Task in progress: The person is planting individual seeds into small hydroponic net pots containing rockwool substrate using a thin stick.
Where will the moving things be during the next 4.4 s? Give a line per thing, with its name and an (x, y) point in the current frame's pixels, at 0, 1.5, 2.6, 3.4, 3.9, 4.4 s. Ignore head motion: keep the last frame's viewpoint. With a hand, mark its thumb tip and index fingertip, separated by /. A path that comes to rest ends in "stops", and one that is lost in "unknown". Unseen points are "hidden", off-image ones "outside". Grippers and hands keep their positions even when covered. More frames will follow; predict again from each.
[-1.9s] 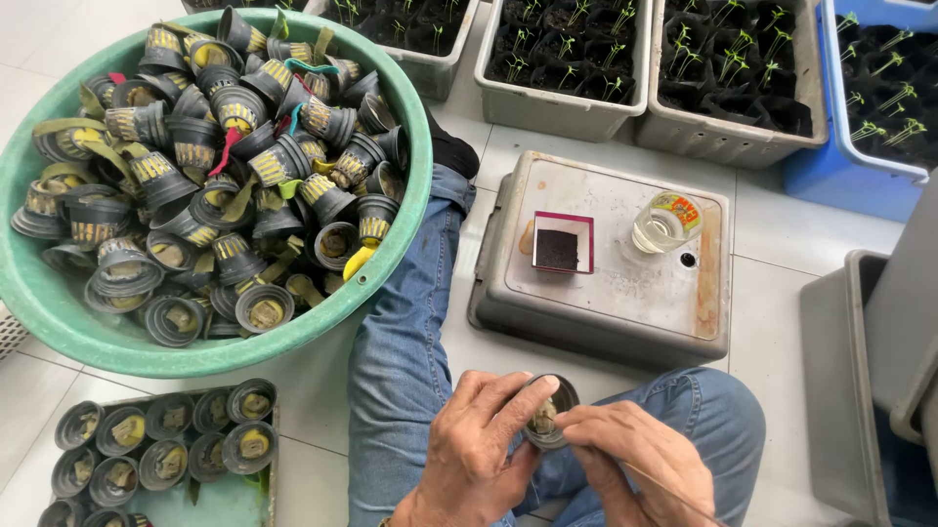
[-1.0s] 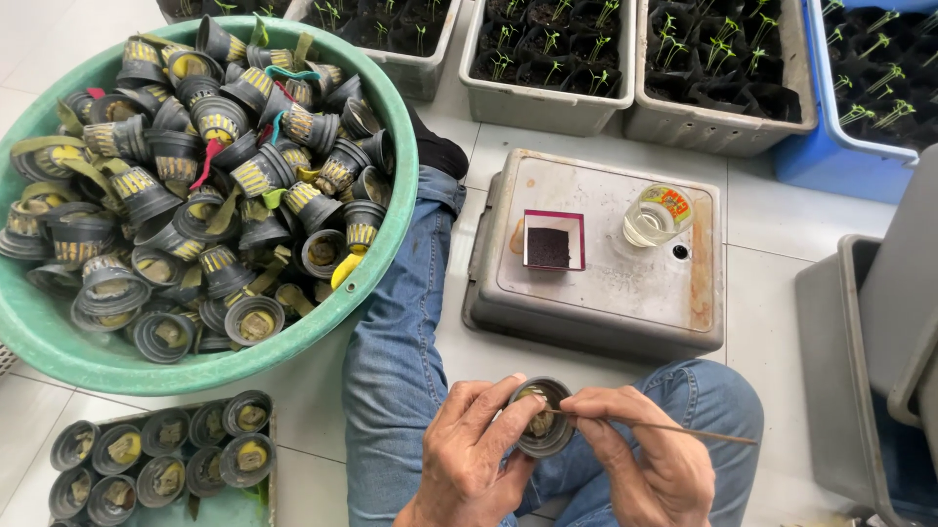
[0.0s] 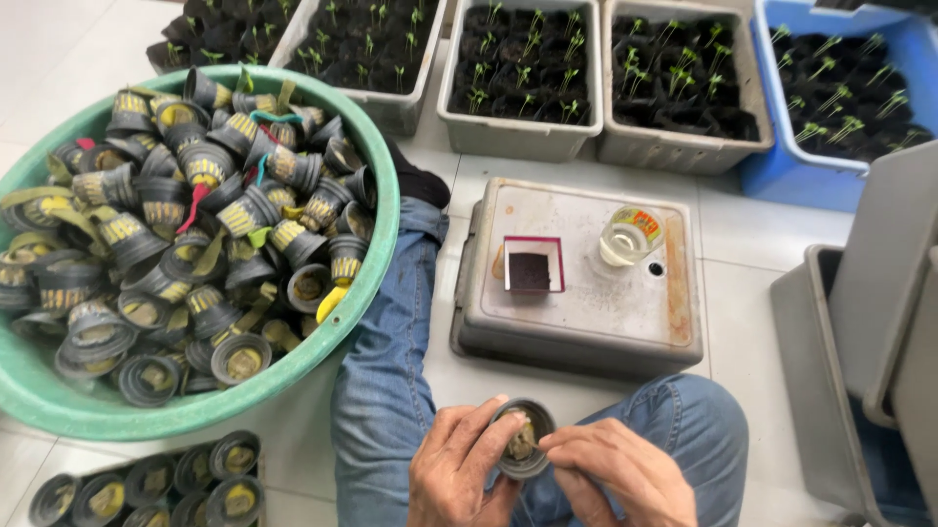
thin wooden stick: (623, 490) (688, 198) (675, 203) (645, 196) (583, 233) (589, 228)
dark grey net pot with rockwool: (520, 438) (466, 304) (474, 313) (476, 302) (481, 287) (481, 289)
left hand: (520, 467)/(513, 415) (474, 327)/(445, 283) (479, 332)/(455, 291) (481, 324)/(455, 278) (486, 304)/(459, 265) (490, 306)/(455, 264)
right hand: (549, 462)/(561, 451) (667, 199)/(665, 198) (662, 205)/(661, 201) (642, 185)/(646, 172) (571, 237)/(566, 240) (575, 237)/(570, 242)

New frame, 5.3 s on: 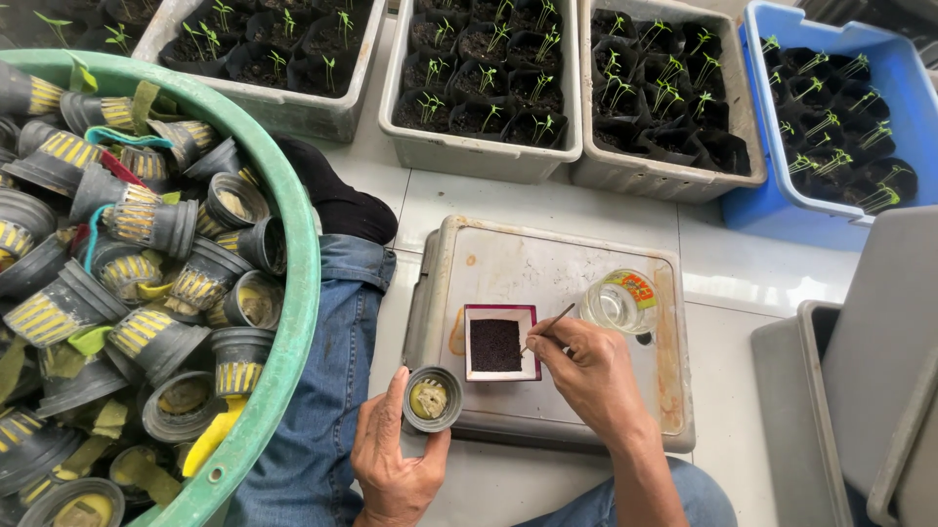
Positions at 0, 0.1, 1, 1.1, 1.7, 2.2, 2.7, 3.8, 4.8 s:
thin wooden stick: (547, 328) (548, 328) (550, 322) (551, 322) (550, 323) (551, 324) (582, 338) outside outside
dark grey net pot with rockwool: (431, 398) (430, 398) (433, 401) (433, 400) (433, 400) (433, 398) (443, 435) outside outside
left hand: (441, 417)/(397, 370) (441, 417)/(398, 371) (442, 421)/(400, 371) (443, 422)/(401, 372) (443, 422)/(401, 372) (442, 420)/(401, 369) (449, 454)/(401, 403) outside outside
right hand: (533, 340)/(533, 331) (533, 340)/(533, 331) (535, 329)/(535, 323) (534, 329)/(534, 323) (534, 331)/(532, 325) (537, 331)/(534, 325) (573, 344)/(565, 347) outside outside

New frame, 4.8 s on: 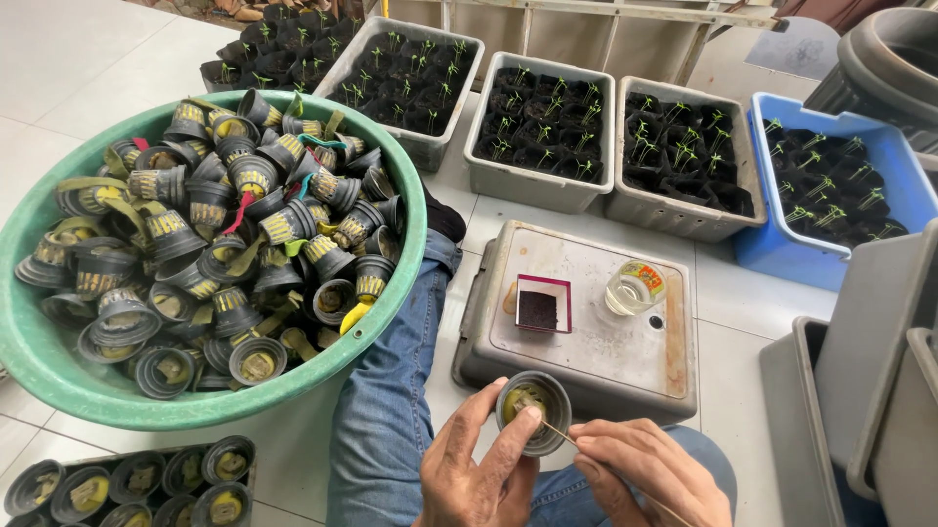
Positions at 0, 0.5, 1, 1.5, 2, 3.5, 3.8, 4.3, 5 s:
thin wooden stick: (623, 476) (581, 440) (533, 368) (534, 379) (534, 386) (548, 403) stops
dark grey net pot with rockwool: (532, 413) (510, 422) outside outside outside outside outside outside outside
left hand: (536, 444)/(535, 410) (506, 460)/(500, 426) outside outside outside outside outside outside outside
right hand: (578, 457)/(588, 437) (608, 454)/(610, 440) (544, 335)/(546, 340) (540, 374)/(549, 379) (539, 381)/(548, 385) (531, 394)/(541, 401) (530, 397)/(540, 401) (528, 400)/(540, 404) (522, 400)/(533, 401)

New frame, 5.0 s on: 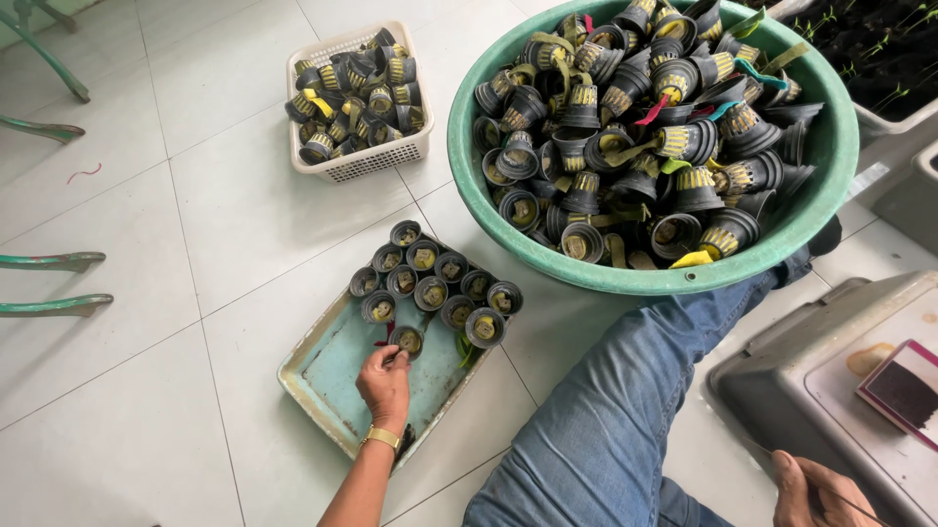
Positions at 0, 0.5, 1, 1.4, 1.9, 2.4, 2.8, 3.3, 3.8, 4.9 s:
thin wooden stick: (828, 493) (828, 492) (824, 494) (826, 496) (827, 494) (829, 495) (820, 501) (797, 485) (822, 509) outside
dark grey net pot with rockwool: (406, 341) (382, 341) (395, 343) (402, 333) stops
dark grey net pot with rockwool: (674, 236) (674, 236) (674, 236) (674, 236) (674, 236) (674, 236) (674, 236) (697, 231) (701, 233) outside
left hand: (405, 352)/(399, 348) (367, 341)/(368, 334) (387, 343)/(385, 328) (391, 340)/(385, 334) (390, 338)/(387, 333) (387, 338)/(384, 332) (400, 339)/(395, 330) (676, 242)/(700, 218) (692, 215)/(684, 204) outside
right hand: (785, 455)/(794, 467) (787, 464)/(794, 475) (784, 462)/(790, 473) (782, 458)/(793, 475) (780, 457)/(792, 476) (782, 459)/(794, 478) (775, 463)/(792, 476) (780, 462)/(789, 475) (785, 469)/(787, 482) outside

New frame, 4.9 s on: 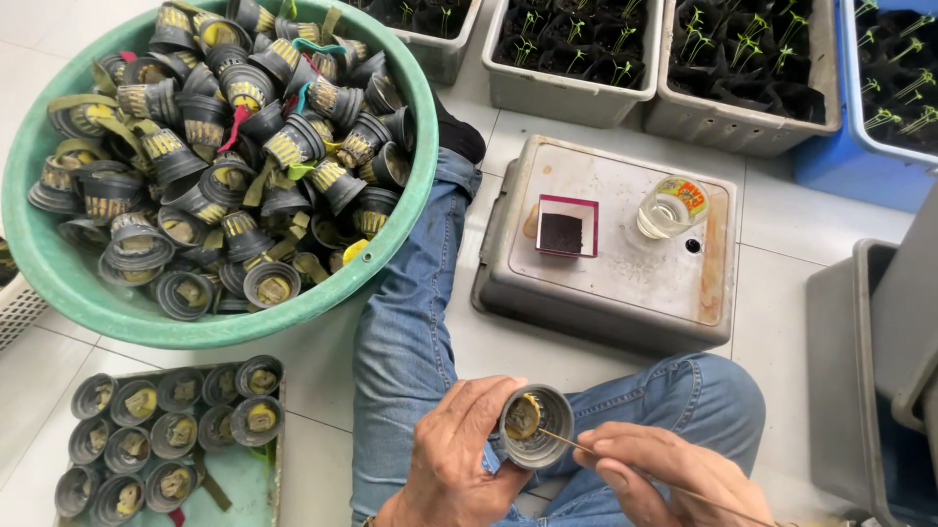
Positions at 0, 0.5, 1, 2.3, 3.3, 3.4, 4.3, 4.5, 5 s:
thin wooden stick: (652, 477) (656, 474) (641, 479) (658, 480) (680, 476) (675, 473) (786, 357) (733, 211) (751, 174)
dark grey net pot with rockwool: (535, 425) (551, 430) (557, 434) (556, 438) (556, 438) (556, 439) (515, 354) (506, 277) (460, 242)
left hand: (530, 449)/(516, 381) (518, 460)/(526, 382) (528, 457)/(534, 389) (533, 458)/(531, 391) (530, 457)/(529, 391) (537, 454)/(530, 391) (523, 360)/(512, 301) (529, 288)/(501, 224) (497, 237)/(456, 186)
right hand: (600, 460)/(609, 441) (591, 446)/(595, 433) (576, 447)/(584, 437) (595, 449)/(602, 441) (604, 443)/(614, 432) (600, 441)/(610, 431) (692, 326)/(699, 313) (741, 206)/(736, 200) (722, 175)/(724, 174)

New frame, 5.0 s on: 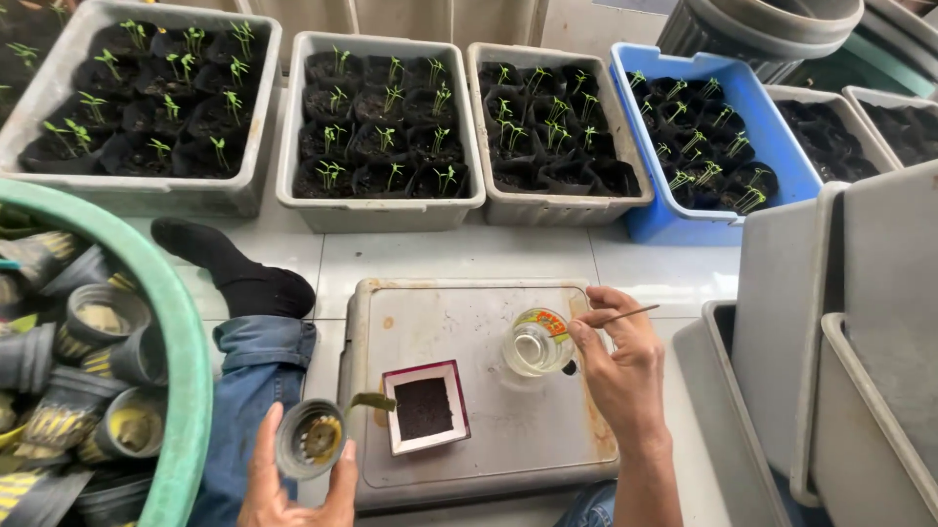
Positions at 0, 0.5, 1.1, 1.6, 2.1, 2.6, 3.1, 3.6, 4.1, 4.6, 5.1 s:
thin wooden stick: (604, 321) (602, 318) (573, 343) (514, 376) (485, 388) (481, 390) (479, 389) (496, 382) (507, 386) (524, 358) (484, 380)
dark grey net pot with rockwool: (312, 438) (271, 474) (341, 449) (360, 439) (380, 440) (377, 438) (380, 438) (379, 438) (388, 436) (393, 433) (367, 431)
left hand: (346, 450)/(271, 407) (301, 476)/(253, 442) (365, 472)/(310, 425) (368, 464)/(334, 410) (386, 465)/(362, 412) (386, 466)/(358, 412) (388, 464)/(363, 412) (386, 465)/(360, 413) (401, 468)/(370, 419) (403, 463)/(368, 423) (387, 456)/(345, 412)
right hand: (576, 324)/(578, 322) (577, 320)/(576, 321) (562, 331)/(567, 315) (499, 387)/(494, 376) (463, 407)/(464, 402) (464, 402)/(463, 397) (465, 403)/(462, 399) (474, 401)/(472, 397) (520, 378)/(509, 382) (498, 372)/(492, 372) (465, 393)/(468, 386)

